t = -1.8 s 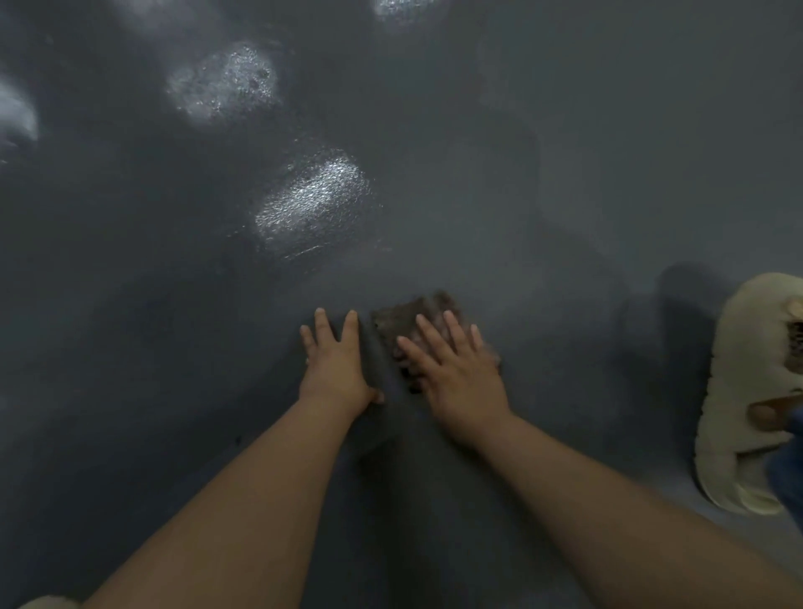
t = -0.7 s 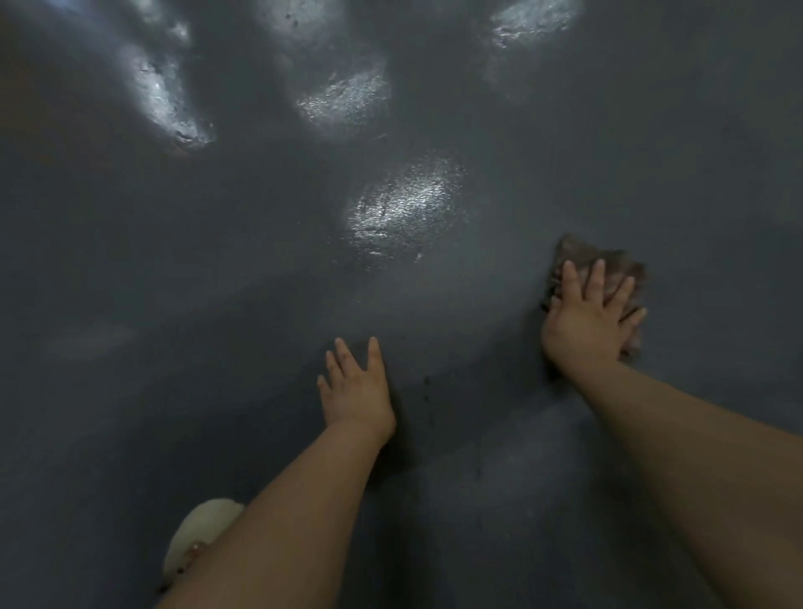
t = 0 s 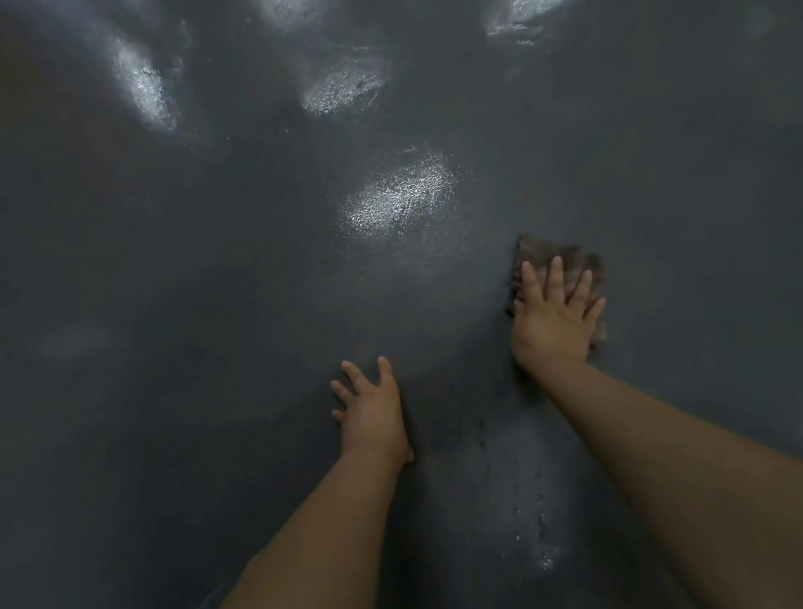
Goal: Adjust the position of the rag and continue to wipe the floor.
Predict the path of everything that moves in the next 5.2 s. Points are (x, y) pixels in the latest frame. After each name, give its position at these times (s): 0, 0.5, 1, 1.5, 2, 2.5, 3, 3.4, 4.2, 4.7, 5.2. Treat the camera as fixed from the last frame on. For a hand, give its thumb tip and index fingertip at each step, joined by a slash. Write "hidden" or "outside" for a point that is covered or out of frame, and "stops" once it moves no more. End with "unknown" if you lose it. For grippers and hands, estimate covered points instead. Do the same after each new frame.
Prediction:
small brown rag: (558, 289) (523, 340) (376, 405) (355, 581) (369, 446) (392, 385) (265, 448) (232, 447) (166, 508) (189, 427) (115, 531)
left hand: (408, 449)/(377, 352) (405, 453)/(384, 357) (305, 471)/(304, 392) (273, 540)/(278, 468) (328, 523)/(331, 456) (241, 483)/(250, 422) (167, 523)/(138, 452) (131, 530)/(127, 461) (91, 536)/(97, 461) (66, 553)/(56, 490) outside/(5, 551)
right hand: (517, 299)/(524, 260) (492, 359)/(492, 315) (365, 439)/(378, 407) (348, 535)/(360, 482) (372, 447)/(395, 404) (363, 406)/(385, 357) (247, 480)/(268, 446) (209, 489)/(223, 451) (139, 572)/(153, 530) (168, 453)/(175, 407) (126, 548)/(102, 519)

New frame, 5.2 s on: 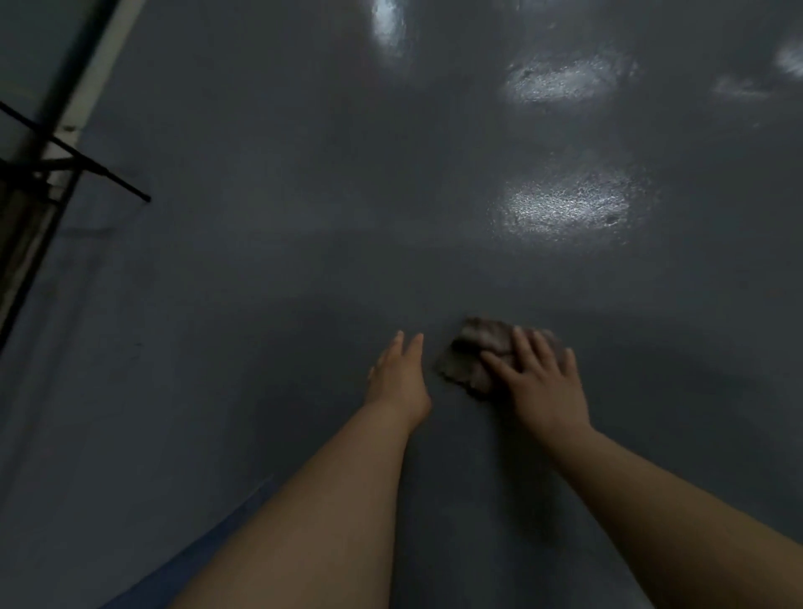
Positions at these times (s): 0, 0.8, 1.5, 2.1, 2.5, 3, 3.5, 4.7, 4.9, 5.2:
small brown rag: (493, 355) (444, 317) (403, 278) (275, 310) (391, 327) (248, 417) (359, 385) (325, 501) (423, 481) (356, 452)
left hand: (415, 386)/(414, 325) (411, 356)/(390, 305) (437, 277)/(403, 243) (289, 297)/(250, 291) (418, 336)/(390, 301) (274, 399)/(238, 402) (378, 387)/(348, 355) (346, 489)/(304, 489) (457, 507)/(432, 476) (382, 452)/(346, 419)
right hand: (504, 373)/(480, 341) (420, 363)/(412, 320) (427, 331)/(447, 289) (436, 343)/(452, 302) (447, 369)/(463, 329) (450, 401)/(459, 358) (455, 409)/(460, 364) (476, 486)/(474, 433) (476, 489)/(474, 440) (485, 495)/(477, 442)

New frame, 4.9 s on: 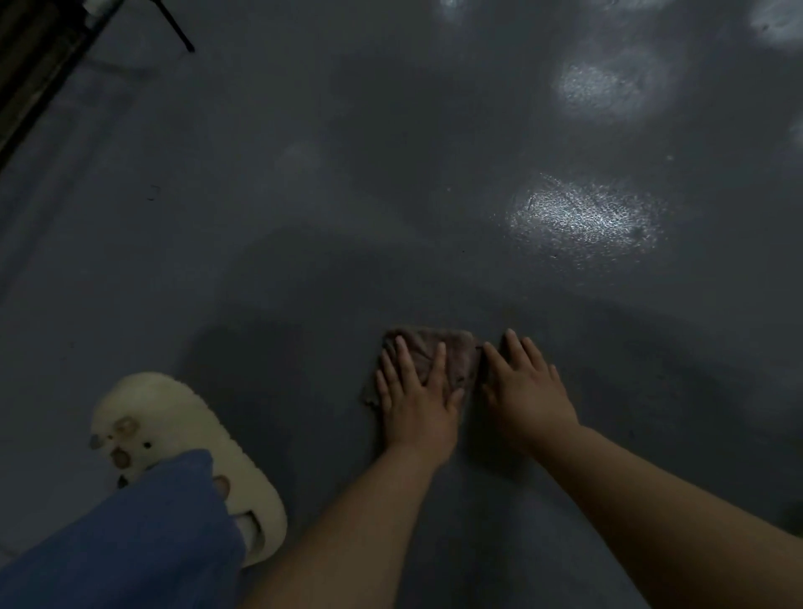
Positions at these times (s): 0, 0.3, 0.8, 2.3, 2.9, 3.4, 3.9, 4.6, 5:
small brown rag: (423, 368) (363, 329) (387, 393) (559, 336) (451, 289) (596, 253) (540, 387) (588, 424) (722, 368)
left hand: (454, 392)/(431, 369) (388, 333)/(358, 297) (432, 400)/(391, 381) (509, 402)/(471, 321) (511, 391)/(454, 335) (506, 397)/(453, 348) (477, 378)/(449, 350) (505, 398)/(452, 346) (605, 437)/(564, 368)
right hand: (479, 373)/(484, 334) (487, 381)/(487, 336) (494, 380)/(486, 337) (533, 348)/(536, 303) (429, 309)/(412, 268) (564, 262)/(599, 224) (537, 416)/(525, 379) (584, 462)/(574, 415) (715, 391)/(713, 334)

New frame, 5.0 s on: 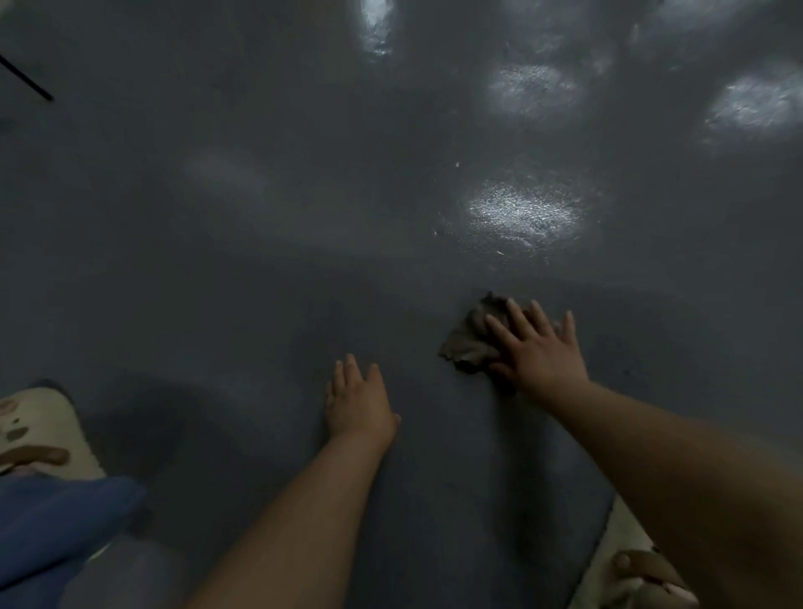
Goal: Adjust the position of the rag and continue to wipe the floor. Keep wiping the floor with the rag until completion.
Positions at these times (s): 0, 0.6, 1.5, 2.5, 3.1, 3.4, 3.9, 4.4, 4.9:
small brown rag: (494, 337) (531, 376) (515, 343) (480, 437) (551, 384) (578, 465) (628, 391) (646, 494) (721, 390)
left hand: (397, 407)/(367, 353) (506, 405)/(459, 339) (542, 343)/(532, 292) (542, 454)/(516, 421) (601, 419)/(598, 379) (604, 515)/(605, 487) (677, 431)/(683, 385) (610, 434)/(593, 380) (637, 492)/(601, 383)
right hand: (488, 357)/(489, 310) (548, 381)/(542, 356) (600, 385)/(587, 361) (615, 409)/(621, 373) (676, 407)/(687, 380) (678, 401)/(685, 378) (737, 419)/(731, 407) (635, 492)/(627, 455) (687, 381)/(682, 351)

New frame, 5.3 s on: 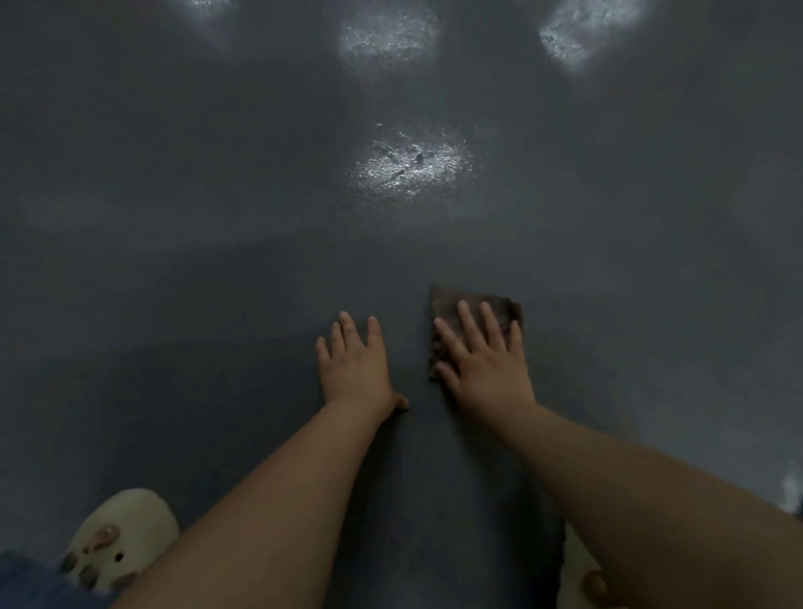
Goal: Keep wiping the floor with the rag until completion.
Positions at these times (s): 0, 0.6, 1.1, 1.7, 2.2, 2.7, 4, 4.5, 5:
small brown rag: (474, 337) (497, 336) (573, 365) (719, 405) (701, 375) (647, 440) (671, 497) (443, 521) outside
left hand: (408, 397)/(367, 308) (490, 443)/(452, 356) (469, 444)/(464, 361) (497, 482)/(466, 365) (499, 473)/(484, 375) (529, 525)/(520, 440) (469, 555)/(474, 467) outside/(382, 529) outside
right hand: (435, 361)/(436, 325) (469, 357)/(466, 309) (523, 372)/(540, 329) (675, 375)/(716, 365) (654, 371)/(680, 335) (584, 439)/(628, 401) (623, 499)/(658, 462) (423, 533)/(425, 472) outside

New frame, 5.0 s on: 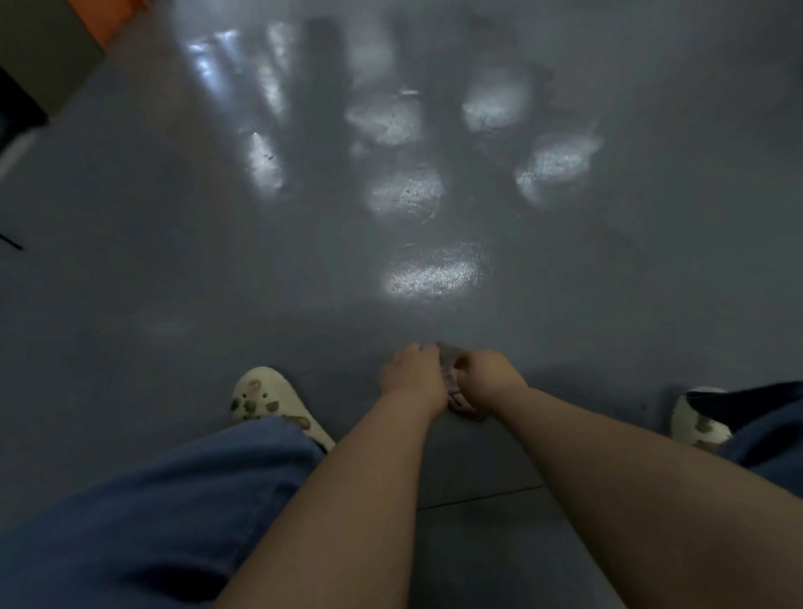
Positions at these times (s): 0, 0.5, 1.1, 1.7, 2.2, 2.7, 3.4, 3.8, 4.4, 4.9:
small brown rag: (453, 378) (460, 377) (461, 365) (406, 356) (431, 367) (305, 366) (293, 362) (369, 401) (230, 413) (232, 393)
left hand: (437, 376)/(432, 352) (449, 383)/(444, 360) (461, 384)/(453, 355) (432, 364)/(426, 337) (459, 392)/(458, 382) (335, 366)/(316, 348) (323, 362)/(308, 340) (396, 424)/(391, 409) (263, 398)/(237, 389) (259, 389)/(245, 370)
right hand: (458, 371)/(458, 376) (468, 371)/(466, 367) (468, 373)/(477, 366) (457, 361)/(460, 355) (457, 354)/(463, 342) (430, 365)/(437, 348) (424, 368)/(437, 349) (425, 368)/(437, 349) (378, 376)/(388, 356) (318, 395)/(325, 375)

